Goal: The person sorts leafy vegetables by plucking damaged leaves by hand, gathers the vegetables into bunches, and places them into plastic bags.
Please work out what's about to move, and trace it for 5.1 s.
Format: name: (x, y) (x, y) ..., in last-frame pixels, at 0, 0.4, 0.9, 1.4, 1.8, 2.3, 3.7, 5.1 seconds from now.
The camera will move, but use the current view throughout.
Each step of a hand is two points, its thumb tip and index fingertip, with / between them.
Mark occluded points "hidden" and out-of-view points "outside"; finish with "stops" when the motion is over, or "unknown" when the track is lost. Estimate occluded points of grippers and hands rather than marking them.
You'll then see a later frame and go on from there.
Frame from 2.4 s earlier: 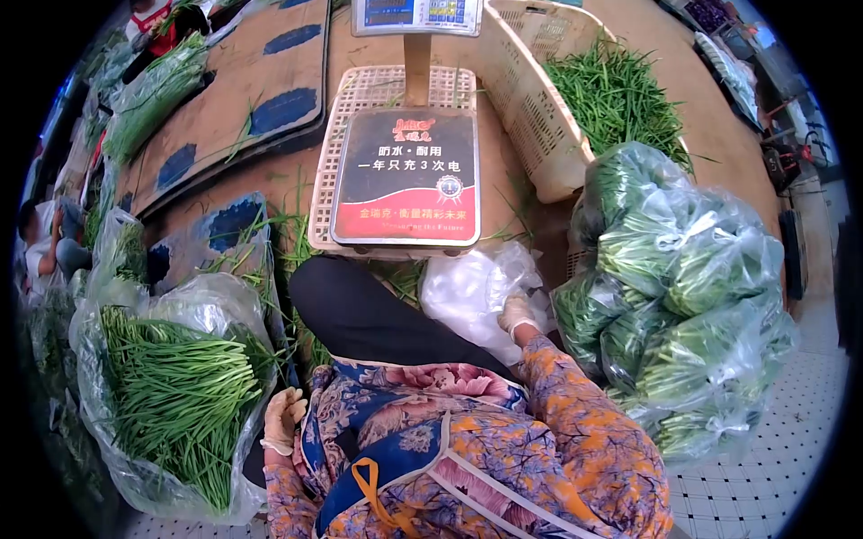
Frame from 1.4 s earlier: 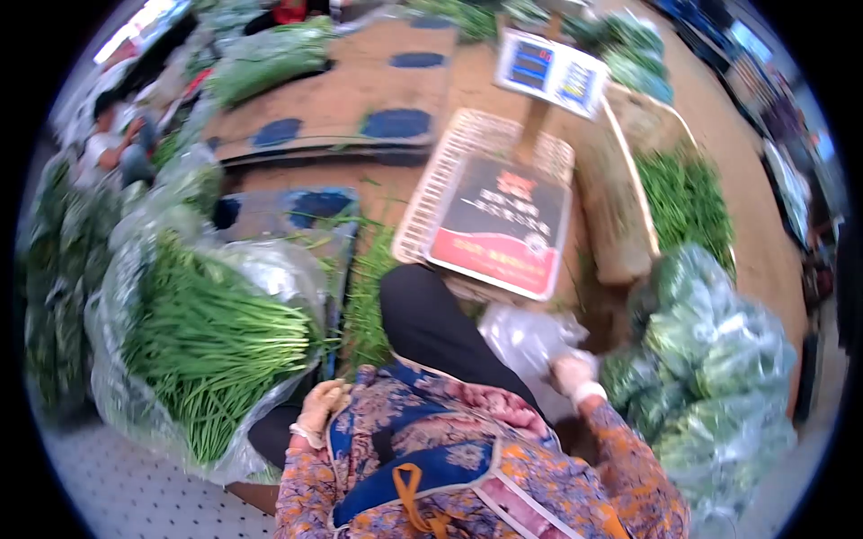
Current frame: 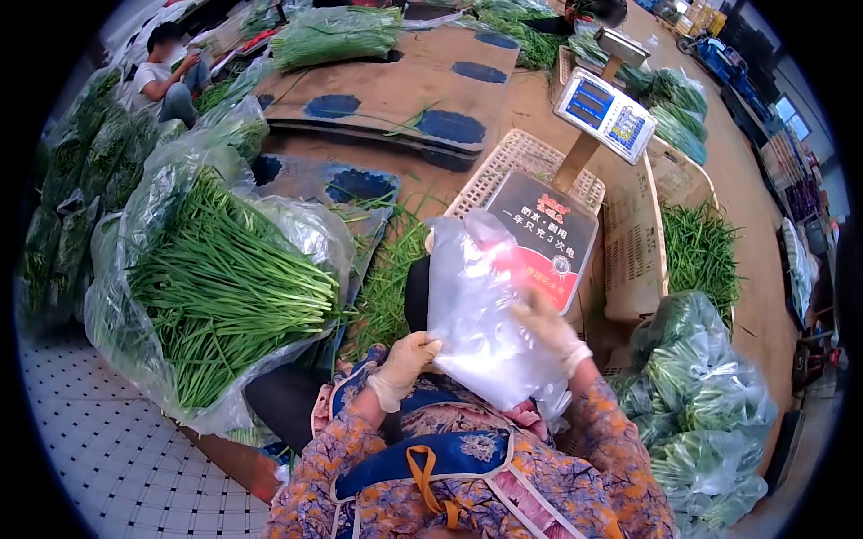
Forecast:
clear plastic bag: (485, 307) (523, 307) (581, 265) (398, 270) (289, 261) (347, 270) (458, 203) (520, 236)
stack of clear plastic bags: (488, 330) (457, 321) (535, 349) (526, 342) stops
left hand: (438, 340)/(444, 342) (391, 339)/(391, 334) (529, 390)/(534, 352) (344, 292)/(358, 285) (213, 310)/(224, 272) (228, 361)/(230, 352) (427, 172)/(414, 125) (328, 347)/(339, 341)
right hand: (517, 309)/(525, 293) (601, 297)/(599, 303) (518, 252)/(514, 253) (513, 351)/(513, 344) (485, 255)/(478, 244) (419, 243)/(425, 254) (519, 153)/(517, 125) (334, 292)/(342, 259)

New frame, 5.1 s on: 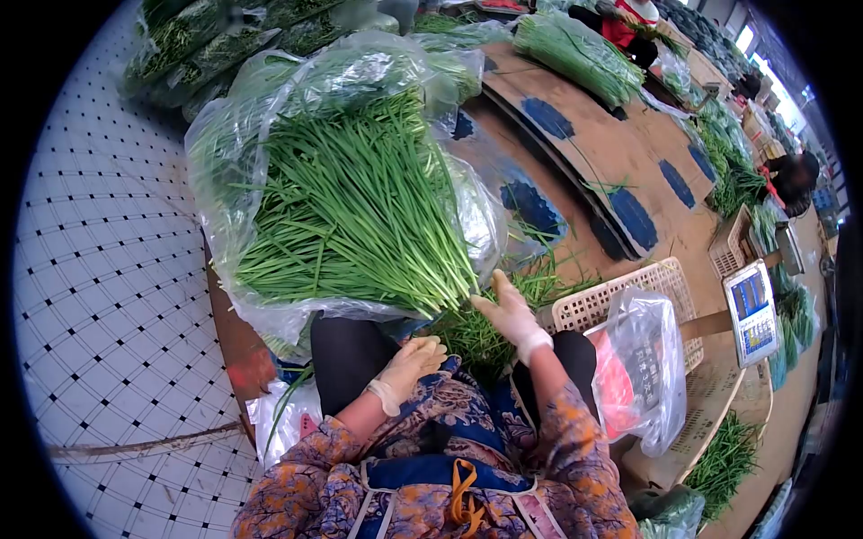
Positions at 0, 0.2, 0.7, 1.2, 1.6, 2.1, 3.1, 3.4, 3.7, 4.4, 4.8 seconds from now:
bunch of green chives: hidden (423, 231) (425, 226) (451, 169) (433, 137) (402, 260) (395, 276) (399, 274) (398, 273) (383, 257) (387, 275)
left hand: (433, 342)/(440, 339) (427, 302)/(437, 305) (423, 292)/(439, 302) (427, 257)/(437, 258) (442, 295)/(472, 271) (422, 317)/(454, 311) (411, 330)/(437, 326) (414, 328)/(437, 329) (425, 328)/(439, 327) (411, 329)/(427, 319) (407, 325)/(431, 321)
right hand: (475, 301)/(498, 274) (444, 284)/(467, 266) (455, 258)/(459, 259) (503, 208)/(505, 202) (517, 244)/(493, 197) (479, 332)/(477, 327) (431, 329)/(445, 327) (440, 331)/(443, 334) (438, 342)/(444, 342) (437, 317)/(434, 324) (446, 309)/(456, 315)

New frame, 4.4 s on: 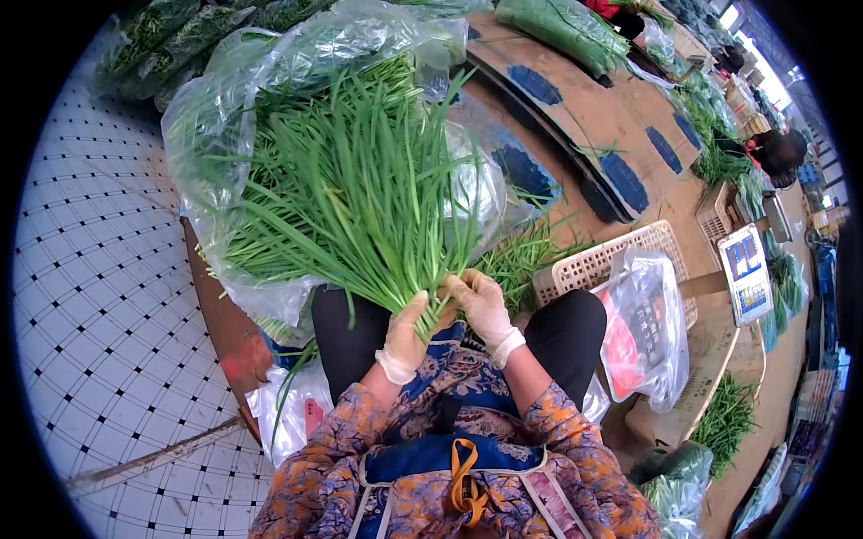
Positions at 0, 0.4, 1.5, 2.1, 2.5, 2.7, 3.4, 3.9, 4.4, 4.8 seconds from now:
bunch of green chives: (388, 222) (392, 242) (397, 241) (392, 246) (392, 244) (397, 245) (394, 249) (392, 246) (397, 246) (400, 245)
right hand: (449, 282)/(446, 290) (458, 273)/(468, 279) (446, 291)/(456, 283) (597, 233)/(595, 239) (443, 278)/(448, 286) (453, 276)/(457, 283) (442, 277)/(460, 260) (433, 266)/(438, 265) (429, 303)/(430, 293) (445, 328)/(446, 321)

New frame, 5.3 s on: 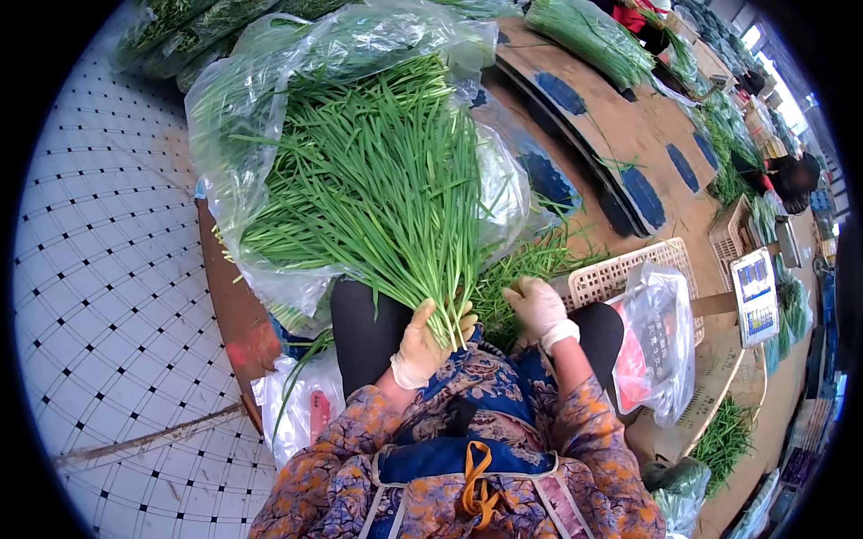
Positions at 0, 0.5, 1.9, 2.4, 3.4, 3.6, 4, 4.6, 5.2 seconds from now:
bunch of green chives: (425, 249) (425, 251) (425, 242) (424, 244) (415, 235) (420, 234) (417, 226) (421, 230) (425, 241)
left hand: (430, 302)/(458, 298) (435, 302)/(459, 296) (438, 308)/(452, 304) (453, 308)/(463, 300) (443, 301)/(458, 303) (451, 305)/(460, 305) (438, 302)/(445, 292) (448, 317)/(449, 297) (453, 316)/(463, 299)
right hand: (508, 287)/(519, 290) (458, 284)/(463, 290) (442, 299)/(449, 301) (475, 286)/(485, 268) (465, 311)/(462, 304) (475, 275)/(478, 267) (408, 296)/(427, 287) (430, 289)/(443, 291) (519, 269)/(507, 269)

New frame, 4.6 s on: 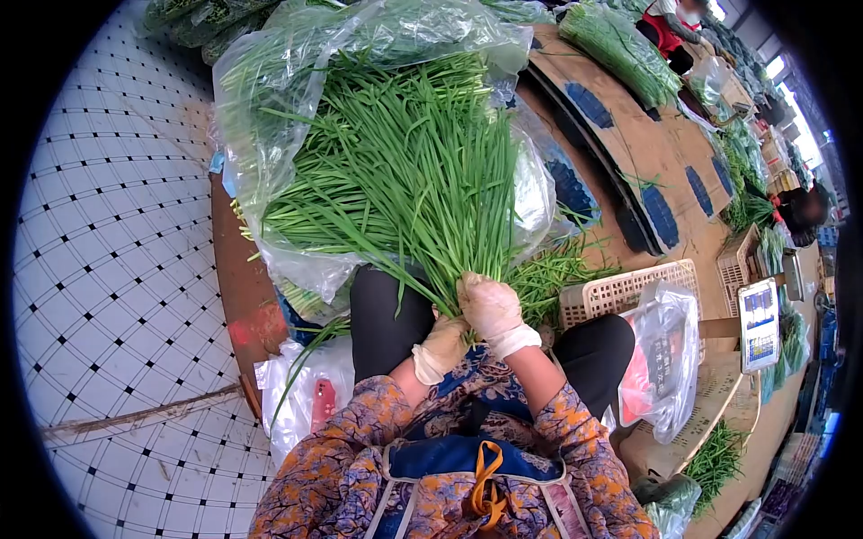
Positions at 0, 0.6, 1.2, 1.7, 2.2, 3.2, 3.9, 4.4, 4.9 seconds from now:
bunch of green chives: (452, 226) (457, 238) (460, 237) (499, 209) (478, 238) (493, 247) (571, 233) (640, 255) (659, 311)
left hand: (470, 316)/(472, 295) (478, 315)/(488, 300) (477, 313)/(483, 301) (500, 324)/(488, 284) (493, 312)/(502, 309) (502, 333)/(501, 322) (546, 349)/(538, 316) (629, 314)/(632, 297) (669, 276)/(668, 276)
right hand: (458, 286)/(470, 289) (552, 275)/(539, 273) (499, 339)/(503, 343) (475, 294)/(501, 258) (490, 293)/(479, 295) (525, 306)/(523, 301) (539, 299)/(549, 275) (667, 342)/(682, 321) (646, 379)/(658, 364)

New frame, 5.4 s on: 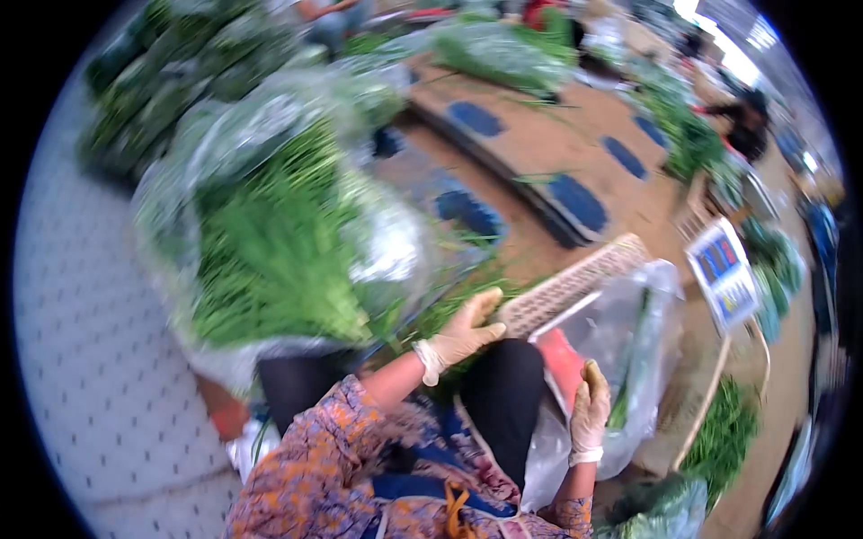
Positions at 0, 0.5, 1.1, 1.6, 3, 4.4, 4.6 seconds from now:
bunch of green chives: hidden (310, 278) (303, 298) (306, 298) (312, 271) (321, 231) (313, 291)
left hand: (502, 329)/(496, 293) (333, 347)/(330, 329) (328, 338)/(345, 333) (325, 344)/(347, 338) (312, 328)/(323, 324) (332, 322)/(357, 312) (340, 349)/(368, 340)
right hand: (582, 385)/(595, 364) (341, 327)/(355, 303) (338, 353)/(350, 333) (343, 325)/(351, 330) (354, 308)/(352, 312) (344, 308)/(336, 324) (342, 361)/(346, 373)

